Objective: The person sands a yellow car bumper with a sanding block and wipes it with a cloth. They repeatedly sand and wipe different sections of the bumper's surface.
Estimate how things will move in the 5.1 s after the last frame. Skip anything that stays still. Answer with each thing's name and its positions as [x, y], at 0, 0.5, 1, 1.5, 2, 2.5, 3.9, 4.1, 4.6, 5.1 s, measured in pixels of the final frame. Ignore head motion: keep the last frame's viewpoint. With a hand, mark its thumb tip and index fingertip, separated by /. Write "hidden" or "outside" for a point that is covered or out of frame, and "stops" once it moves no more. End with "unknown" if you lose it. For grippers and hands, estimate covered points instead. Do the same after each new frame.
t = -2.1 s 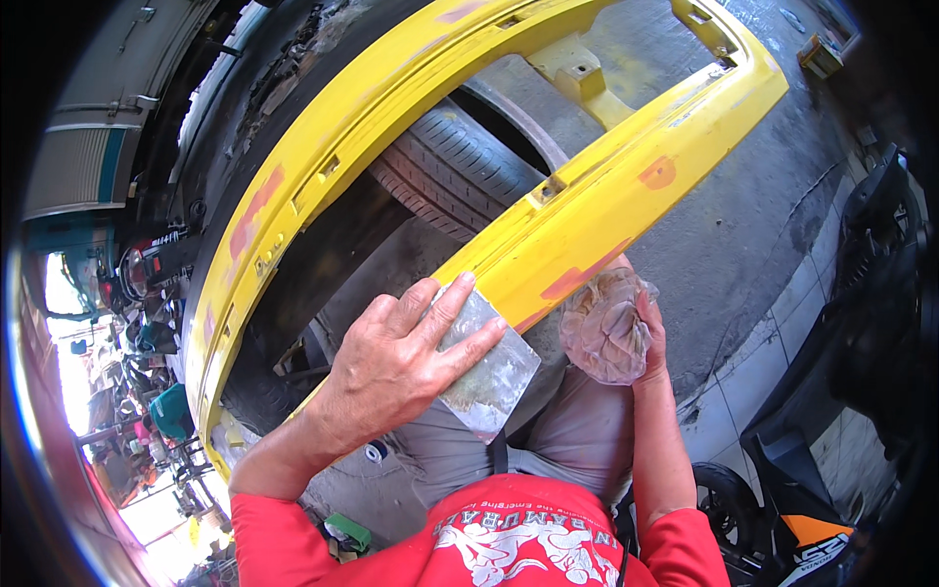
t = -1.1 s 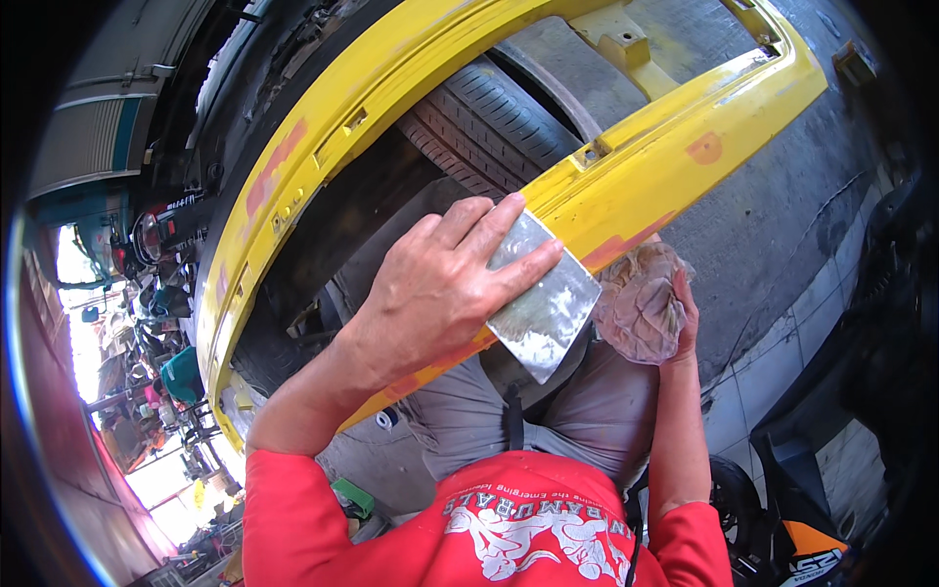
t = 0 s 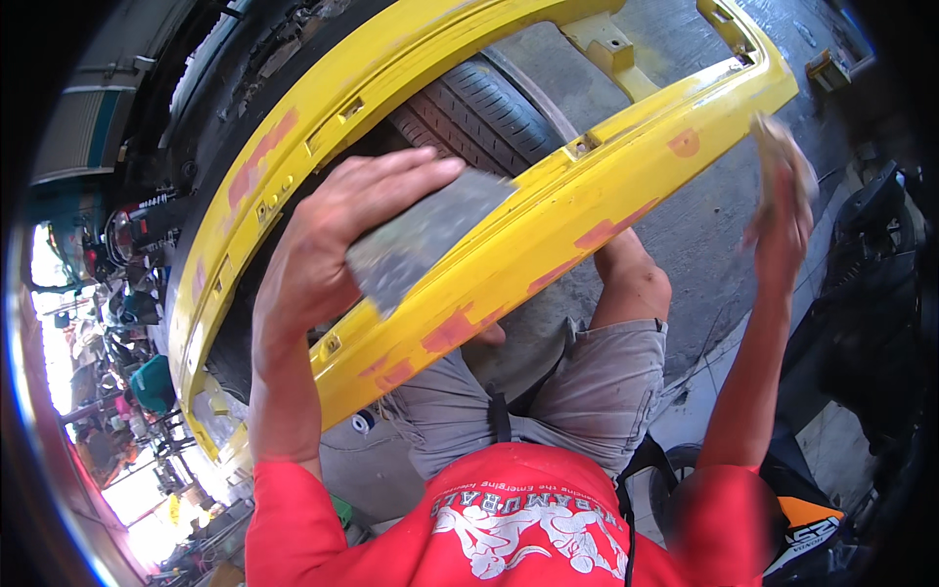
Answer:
flat gray rectangular sanding block: [423, 238] [342, 372] [372, 396] [470, 376] [533, 190] [552, 174] [366, 257] [331, 300] [321, 334] [411, 371]
crumpled stained white cloth: [769, 176] [487, 276] [561, 216] [646, 179] [595, 338] [603, 334] [657, 138] [560, 225] [662, 173] [582, 217]
left hand: [429, 250]/[459, 168] [346, 351]/[345, 300] [379, 380]/[380, 333] [452, 354]/[474, 285] [513, 205]/[531, 158] [539, 193]/[557, 154] [361, 313]/[355, 226] [333, 351]/[326, 273] [331, 372]/[323, 329] [410, 374]/[423, 306]
right hand: [763, 178]/[749, 156] [466, 330]/[436, 284] [545, 259]/[530, 204] [635, 206]/[624, 171] [623, 290]/[593, 294] [627, 287]/[598, 291] [658, 153]/[653, 122] [534, 261]/[520, 203] [649, 188]/[630, 153] [577, 246]/[555, 214]

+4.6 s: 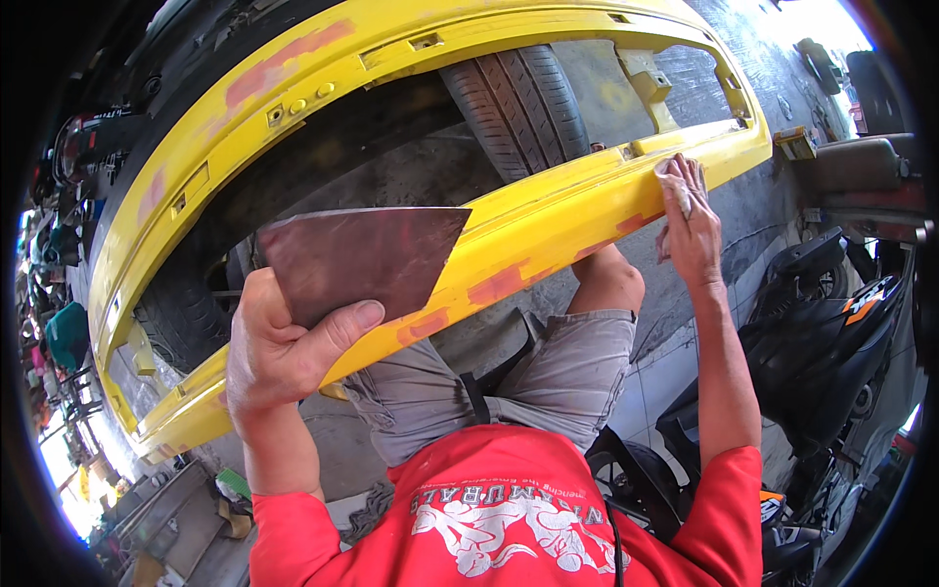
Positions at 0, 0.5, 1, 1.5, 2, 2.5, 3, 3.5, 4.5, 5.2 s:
flat gray rectangular sanding block: [367, 264] [503, 313] [523, 225] [438, 191] [527, 327] [586, 253] [615, 228] [610, 238] [669, 208] [646, 254]
crumpled stained white cloth: [675, 191] [613, 209] [647, 263] [591, 329] [615, 293] [609, 305] [608, 313] [615, 311] [593, 305] [576, 331]
left hand: [373, 314]/[369, 258] [492, 319]/[534, 244] [542, 272]/[547, 235] [473, 215]/[481, 205] [519, 355]/[527, 309] [554, 244]/[602, 228] [577, 215]/[624, 206] [588, 211]/[626, 206] [636, 190]/[677, 186] [607, 228]/[634, 200]
right hand: [660, 199]/[654, 168] [601, 232]/[591, 200] [682, 251]/[665, 219] [600, 317]/[587, 291] [625, 279]/[612, 257] [630, 257]/[595, 239] [632, 255]/[595, 235] [630, 255]/[593, 232] [615, 265]/[594, 242] [636, 262]/[601, 243]

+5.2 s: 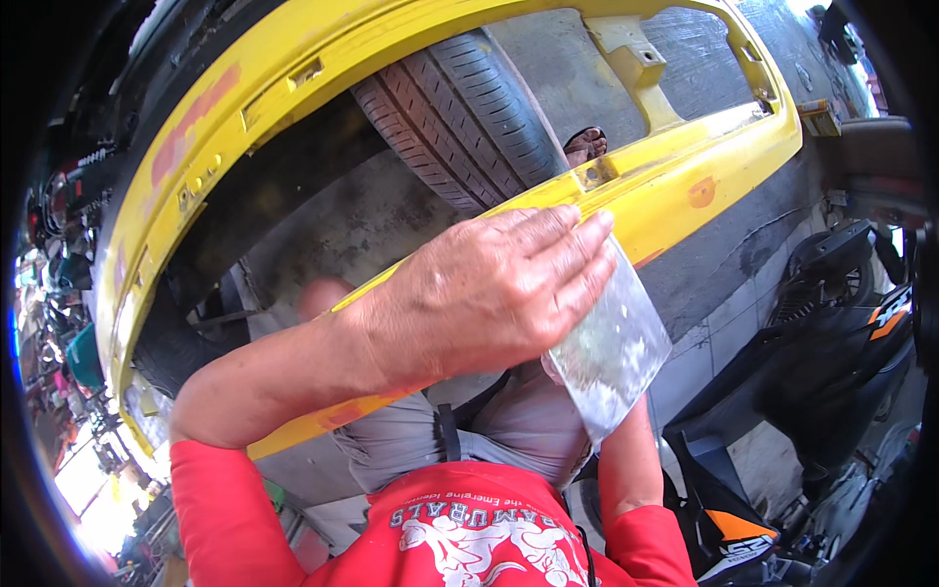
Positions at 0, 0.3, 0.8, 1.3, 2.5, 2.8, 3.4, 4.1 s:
flat gray rectangular sanding block: [606, 335] [578, 339] [608, 309] [629, 288] [589, 307] [618, 287] [714, 228] [612, 105]
crumpled stained white cloth: [555, 367] [560, 370] [569, 376] [555, 367] [612, 355] [603, 354] [579, 349] [677, 315]
left hand: [554, 297]/[596, 254] [539, 303]/[581, 259] [560, 268]/[600, 223] [580, 248]/[626, 211] [548, 256]/[601, 226] [579, 235]/[627, 208] [677, 178]/[709, 162] [560, 104]/[599, 73]
right hand: [627, 287]/[588, 260] [623, 286]/[587, 259] [626, 289]/[591, 263] [618, 297]/[585, 274] [612, 306]/[582, 283] [608, 307]/[578, 285] [603, 308]/[574, 287] [703, 291]/[688, 272]

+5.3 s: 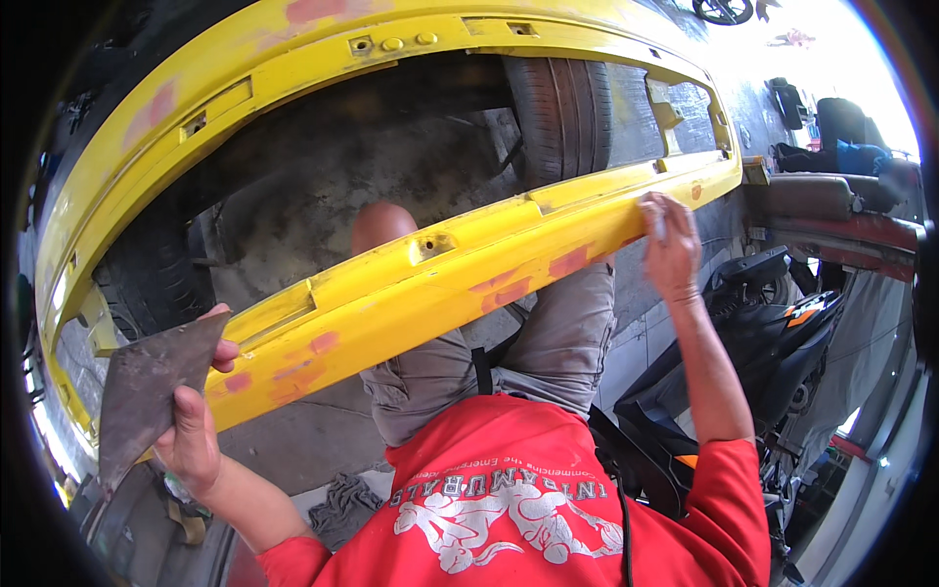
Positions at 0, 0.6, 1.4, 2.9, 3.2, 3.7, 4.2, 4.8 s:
flat gray rectangular sanding block: [154, 393] [212, 373] [208, 407] [273, 346] [280, 351] [278, 359] [279, 366] [270, 397]
crumpled stained white cloth: [654, 219] [573, 237] [581, 234] [670, 195] [612, 199] [576, 229] [637, 216] [485, 267]
left hand: [178, 398]/[199, 335] [239, 381]/[259, 335] [242, 423]/[256, 378] [315, 371]/[323, 327] [321, 373]/[327, 329] [315, 375]/[322, 328] [309, 378]/[317, 338] [303, 403]/[308, 367]
right hand: [649, 219]/[644, 203] [553, 239]/[560, 221] [542, 257]/[548, 209] [653, 186]/[654, 169] [602, 200]/[606, 189] [558, 230]/[562, 216] [630, 178]/[638, 177] [437, 285]/[425, 268]

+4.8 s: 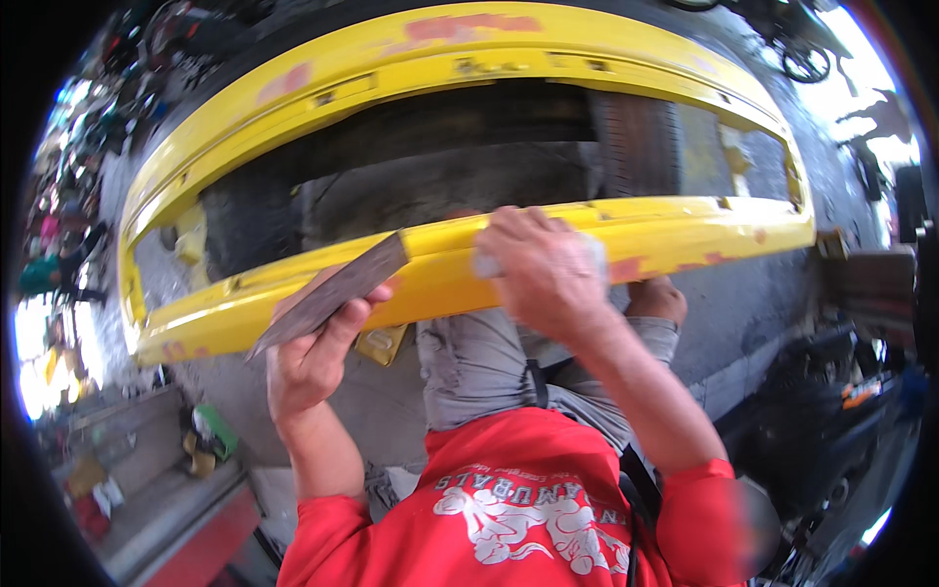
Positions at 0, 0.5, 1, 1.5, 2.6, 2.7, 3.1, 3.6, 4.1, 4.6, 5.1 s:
flat gray rectangular sanding block: [335, 293] [286, 293] [335, 270] [313, 306] [314, 295] [322, 292] [343, 287] [352, 293] [365, 288] [359, 288] [356, 294]
crumpled stained white cloth: [546, 258] [511, 246] [591, 247] [508, 252] [590, 249] [641, 248] [644, 247] [671, 239] [571, 244] [719, 225] [500, 267]
left hand: [360, 303]/[374, 284] [310, 307]/[322, 286] [340, 309]/[350, 273] [337, 318]/[347, 303] [335, 301]/[349, 288] [342, 300]/[357, 288] [366, 295]/[380, 286] [373, 303]/[381, 286] [388, 299]/[395, 275] [386, 294]/[394, 279] [381, 302]/[392, 280]
right hand: [503, 266]/[495, 248] [486, 267]/[465, 254] [560, 230]/[566, 218] [471, 288]/[444, 271] [563, 265]/[557, 244] [620, 249]/[621, 232] [619, 256]/[623, 232] [661, 235]/[656, 226] [544, 283]/[531, 236] [705, 219]/[709, 212] [469, 286]/[465, 254]

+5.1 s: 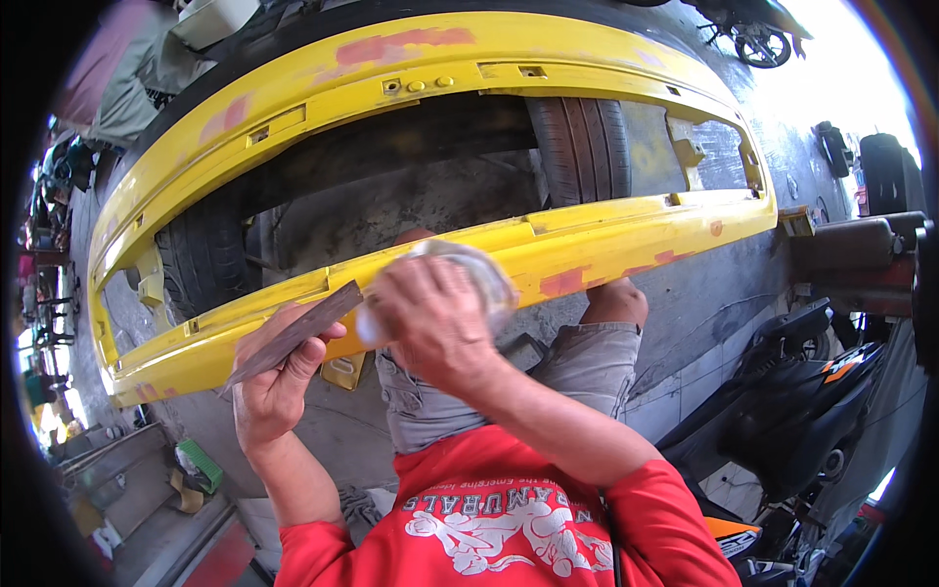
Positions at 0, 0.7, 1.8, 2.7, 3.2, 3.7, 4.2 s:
flat gray rectangular sanding block: [293, 336] [536, 351] [588, 293] [616, 289] [659, 275] [665, 275] [675, 269]
crumpled stained white cloth: [440, 291] [699, 229] [720, 234] [717, 231] stops
left hand: [316, 343]/[328, 317] [481, 329]/[539, 285] [560, 271]/[588, 251] [580, 263]/[605, 240] [622, 247]/[648, 230] [625, 245]/[653, 228] [641, 241]/[666, 224]
right hand: [412, 312]/[403, 281] [687, 218]/[690, 210] [709, 220]/[713, 216] [707, 221]/[712, 217] [700, 221]/[707, 216] stops

